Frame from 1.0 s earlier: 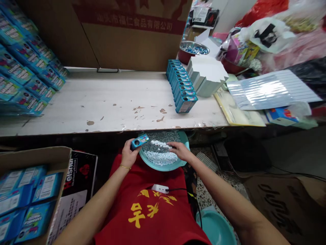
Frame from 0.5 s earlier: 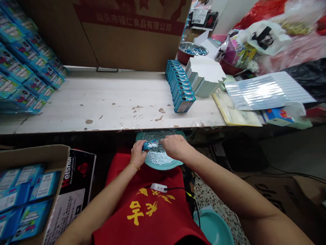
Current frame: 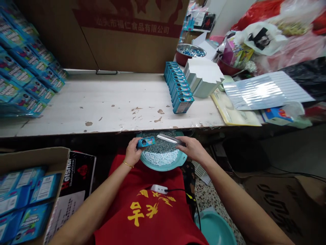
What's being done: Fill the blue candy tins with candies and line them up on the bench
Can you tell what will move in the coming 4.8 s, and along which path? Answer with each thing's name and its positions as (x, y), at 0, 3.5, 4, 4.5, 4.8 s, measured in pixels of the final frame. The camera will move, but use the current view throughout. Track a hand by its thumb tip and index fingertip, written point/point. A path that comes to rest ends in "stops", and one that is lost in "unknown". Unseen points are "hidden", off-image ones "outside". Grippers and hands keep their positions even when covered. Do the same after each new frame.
blue candy tin: (146, 142) (186, 110) stops
blue candy tin: hidden (14, 178) (126, 169) (133, 155) (129, 154)
narrow metal scoop: (170, 139) (164, 155) (130, 153) (170, 147) (170, 146)
left hand: (145, 147)/(145, 140) (16, 189)/(7, 177) (119, 178)/(117, 152) (135, 152)/(133, 148) (130, 151)/(127, 148)
right hand: (176, 146)/(174, 139) (163, 162)/(163, 158) (136, 168)/(133, 154) (171, 150)/(169, 151) (172, 135)/(170, 134)

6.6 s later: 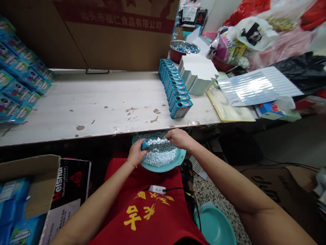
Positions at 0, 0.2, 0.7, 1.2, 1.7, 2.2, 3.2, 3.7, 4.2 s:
blue candy tin: (145, 145) (147, 145) (132, 145) (133, 143) (145, 145) (135, 145) (145, 146) (143, 146) (136, 146)
narrow metal scoop: (160, 141) (160, 141) (160, 152) (158, 145) (157, 142) (165, 144) (158, 145) (161, 142) (154, 153)
left hand: (149, 149)/(148, 141) (150, 149)/(149, 140) (135, 149)/(131, 143) (136, 148)/(132, 141) (147, 148)/(146, 140) (138, 149)/(134, 142) (146, 150)/(145, 141) (145, 150)/(143, 142) (137, 149)/(133, 143)
right hand: (171, 140)/(164, 142) (169, 137)/(165, 140) (168, 151)/(164, 151) (167, 148)/(162, 146) (167, 139)/(164, 141) (173, 146)/(169, 147) (169, 143)/(163, 146) (174, 141)/(169, 143) (160, 155)/(155, 154)

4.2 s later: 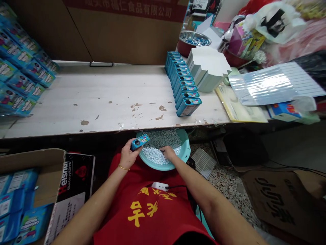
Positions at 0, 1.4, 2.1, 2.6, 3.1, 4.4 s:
blue candy tin: (140, 142) (151, 142) (193, 112) stops
blue candy tin: (35, 222) (35, 222) hidden hidden outside hidden
narrow metal scoop: (158, 150) (172, 139) (185, 109) (169, 147) (165, 151) (140, 169)
left hand: (142, 147)/(138, 139) (146, 150)/(149, 141) (136, 132)/(130, 118) unknown
right hand: (164, 153)/(159, 151) (178, 142)/(177, 140) (201, 112)/(193, 103) (176, 156)/(171, 149) (171, 162)/(167, 153) (151, 183)/(147, 171)

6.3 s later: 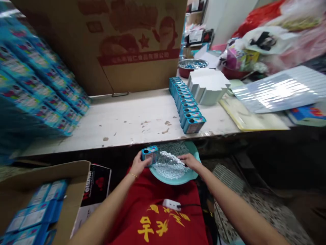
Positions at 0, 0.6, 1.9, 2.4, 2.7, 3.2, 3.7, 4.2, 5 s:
blue candy tin: (150, 154) (158, 152) (149, 153) (155, 153) (157, 155) (156, 153) (150, 153) (156, 153) (158, 155)
narrow metal scoop: (173, 158) (173, 151) (170, 166) (172, 151) (169, 152) (177, 150) (170, 166) (175, 153) (182, 154)
left hand: (151, 157)/(148, 151) (159, 156)/(159, 149) (151, 157)/(146, 151) (156, 157)/(154, 150) (158, 159)/(158, 151) (155, 158)/(153, 151) (152, 158)/(148, 151) (155, 158)/(153, 150) (153, 159)/(154, 152)
right hand: (179, 161)/(175, 160) (182, 152)/(176, 151) (175, 168)/(169, 164) (183, 153)/(178, 153) (181, 150)/(176, 152) (188, 151)/(182, 151) (177, 168)/(170, 167) (189, 158)/(178, 154) (193, 156)/(186, 156)

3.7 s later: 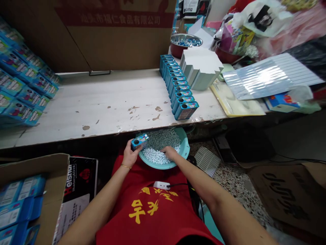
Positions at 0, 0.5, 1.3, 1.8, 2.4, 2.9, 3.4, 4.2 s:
blue candy tin: (140, 142) (145, 141) (148, 143) (148, 143) (148, 147) (146, 144) (151, 145) (149, 145)
narrow metal scoop: (159, 152) (166, 140) (172, 140) hidden hidden (161, 146) stops
left hand: (142, 146)/(137, 140) (145, 146)/(143, 138) (143, 147)/(144, 140) (147, 149)/(144, 141) (152, 150)/(150, 142) (145, 150)/(142, 142) (153, 149)/(152, 142) (150, 149)/(148, 142)
right hand: (167, 153)/(160, 153) (180, 144)/(168, 141) (183, 142)/(176, 142) (159, 142)/(155, 138) (150, 143)/(146, 141) (162, 156)/(159, 155) (156, 143)/(150, 141) (157, 140)/(154, 140)

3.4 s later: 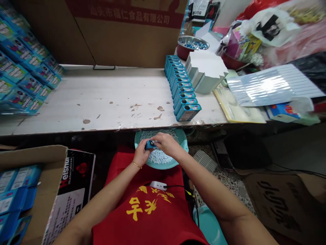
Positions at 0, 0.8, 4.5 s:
blue candy tin: (151, 144) (149, 144) (161, 92)
left hand: (152, 148)/(152, 141) (150, 148)/(148, 141) (139, 173)/(139, 158)
right hand: (156, 143)/(150, 141) (157, 140)/(154, 139) (137, 169)/(137, 156)

